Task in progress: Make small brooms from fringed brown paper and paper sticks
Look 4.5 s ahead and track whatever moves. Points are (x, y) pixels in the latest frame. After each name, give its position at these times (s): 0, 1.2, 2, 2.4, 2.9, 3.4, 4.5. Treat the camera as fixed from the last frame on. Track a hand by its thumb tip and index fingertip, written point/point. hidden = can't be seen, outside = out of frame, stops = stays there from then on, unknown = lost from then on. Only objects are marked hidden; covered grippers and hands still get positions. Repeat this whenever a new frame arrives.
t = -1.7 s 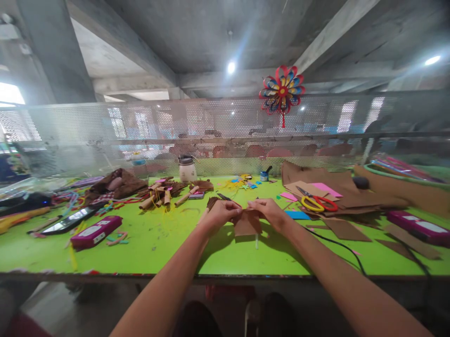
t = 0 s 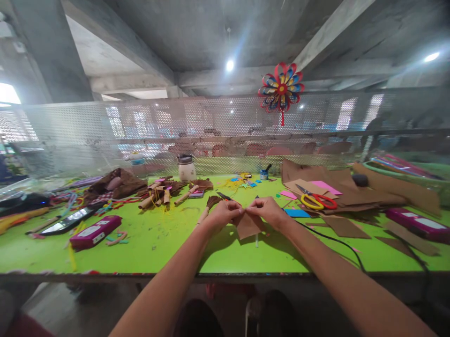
left hand: (247, 212)/(243, 216) (246, 207)/(242, 213) (247, 212)/(241, 218) (247, 212)/(241, 215) (247, 212)/(242, 217) (243, 214)/(240, 218) (241, 205)/(242, 208)
right hand: (246, 210)/(248, 213) (250, 200)/(253, 209) (249, 206)/(252, 209) (249, 206)/(254, 210) (249, 204)/(255, 212) (248, 212)/(251, 216) (249, 212)/(249, 214)

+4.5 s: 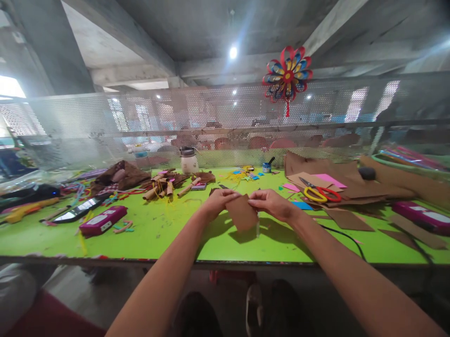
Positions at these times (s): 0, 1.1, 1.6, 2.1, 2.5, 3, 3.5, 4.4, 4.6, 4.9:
small brown paper piece: (243, 213) (239, 235) stops
left hand: (242, 197)/(242, 200) (232, 223)/(233, 224) (233, 221)/(235, 222) (235, 223)/(234, 224) (233, 222)/(234, 224) (234, 222)/(236, 223) (233, 224)/(232, 225) stops
right hand: (249, 204)/(250, 206) (242, 223)/(242, 226) (240, 222)/(238, 223) (241, 222)/(240, 224) (241, 222)/(240, 225) (239, 223)/(239, 224) (238, 225)/(238, 225) (236, 222)/(237, 225) (241, 220)/(241, 222) (245, 222)/(244, 223)

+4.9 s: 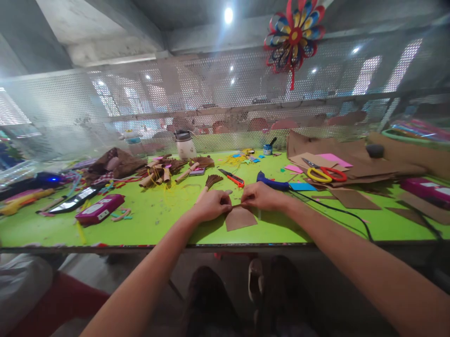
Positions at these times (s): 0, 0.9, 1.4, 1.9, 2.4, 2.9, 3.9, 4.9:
left hand: (231, 207)/(230, 209) (224, 207)/(226, 212) (225, 207)/(226, 211) (230, 209)/(227, 213) (238, 197)/(228, 207) (235, 203)/(232, 210) (232, 202)/(234, 207) (237, 203)/(233, 209)
right hand: (244, 205)/(243, 206) (246, 205)/(248, 208) (247, 206)/(249, 208) (249, 209)/(248, 211) (249, 198)/(248, 202) (243, 200)/(242, 204) (244, 202)/(243, 207) (246, 191)/(240, 197)

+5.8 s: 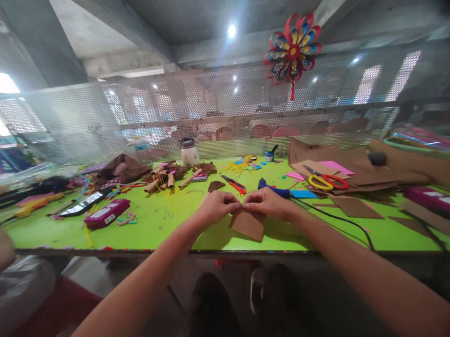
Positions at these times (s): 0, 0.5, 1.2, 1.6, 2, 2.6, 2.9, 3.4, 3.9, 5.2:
small brown paper piece: (247, 224) (239, 230) (242, 230) (242, 229) (242, 229) (239, 228) (238, 220) (239, 225) (241, 229) (242, 228)
left hand: (241, 206)/(240, 211) (230, 218)/(231, 223) (236, 218)/(237, 221) (233, 218)/(234, 221) (228, 219)/(232, 223) (233, 216)/(229, 223) (242, 208)/(232, 218) (238, 213)/(236, 220) (236, 219)/(235, 224) (232, 219)/(228, 224)
right hand: (243, 208)/(246, 212) (243, 219)/(245, 222) (243, 218)/(243, 221) (248, 217)/(248, 221) (251, 219)/(251, 224) (249, 225)/(250, 227) (251, 213)/(250, 216) (244, 214)/(242, 213) (245, 217)/(244, 219) (248, 213)/(245, 213)

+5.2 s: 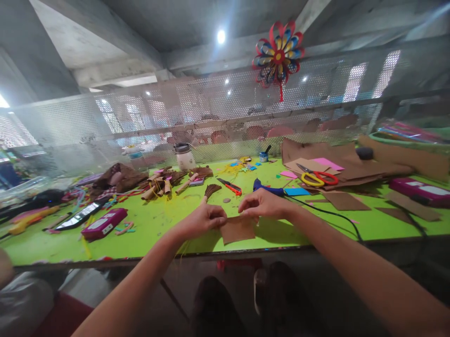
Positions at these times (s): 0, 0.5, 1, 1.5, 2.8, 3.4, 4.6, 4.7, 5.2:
small brown paper piece: (238, 229) (239, 218) (242, 233) (239, 234) (238, 232) (237, 232) (237, 233) (237, 233) (234, 234)
left hand: (228, 221)/(225, 226) (246, 223)/(249, 225) (236, 217)/(236, 220) (231, 223)/(230, 225) (229, 224)/(229, 225) (228, 223)/(228, 227) (224, 227)/(226, 231) stops
right hand: (243, 214)/(240, 214) (251, 213)/(249, 214) (243, 222)/(246, 227) (241, 224)/(241, 227) (238, 226)/(240, 226) (238, 223)/(241, 226) (243, 225)/(247, 228) stops

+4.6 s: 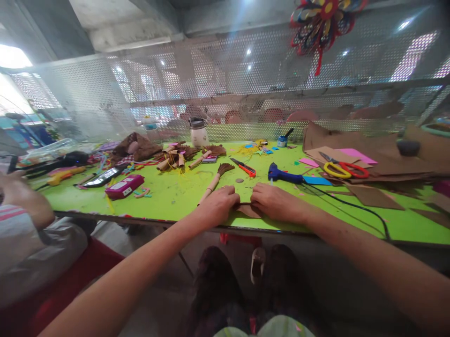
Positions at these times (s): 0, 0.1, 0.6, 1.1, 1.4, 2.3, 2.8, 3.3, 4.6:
small brown paper piece: (247, 211) (247, 211) (244, 211) (245, 202) (253, 203) (251, 208) (253, 205) (251, 204) (250, 192)
left hand: (235, 203)/(235, 207) (235, 204)/(235, 208) (236, 203)/(235, 208) (247, 191)/(238, 201) (251, 191)/(243, 202) (246, 199)/(246, 206) (245, 199)/(245, 204) (245, 198)/(246, 204) (244, 192)/(240, 198)
right hand: (254, 204)/(257, 207) (255, 205)/(257, 208) (255, 207)/(257, 210) (254, 193)/(255, 196) (254, 188)/(256, 195) (254, 199)/(256, 202) (256, 197)/(259, 198) (256, 194)/(258, 198) (264, 183)/(252, 178)

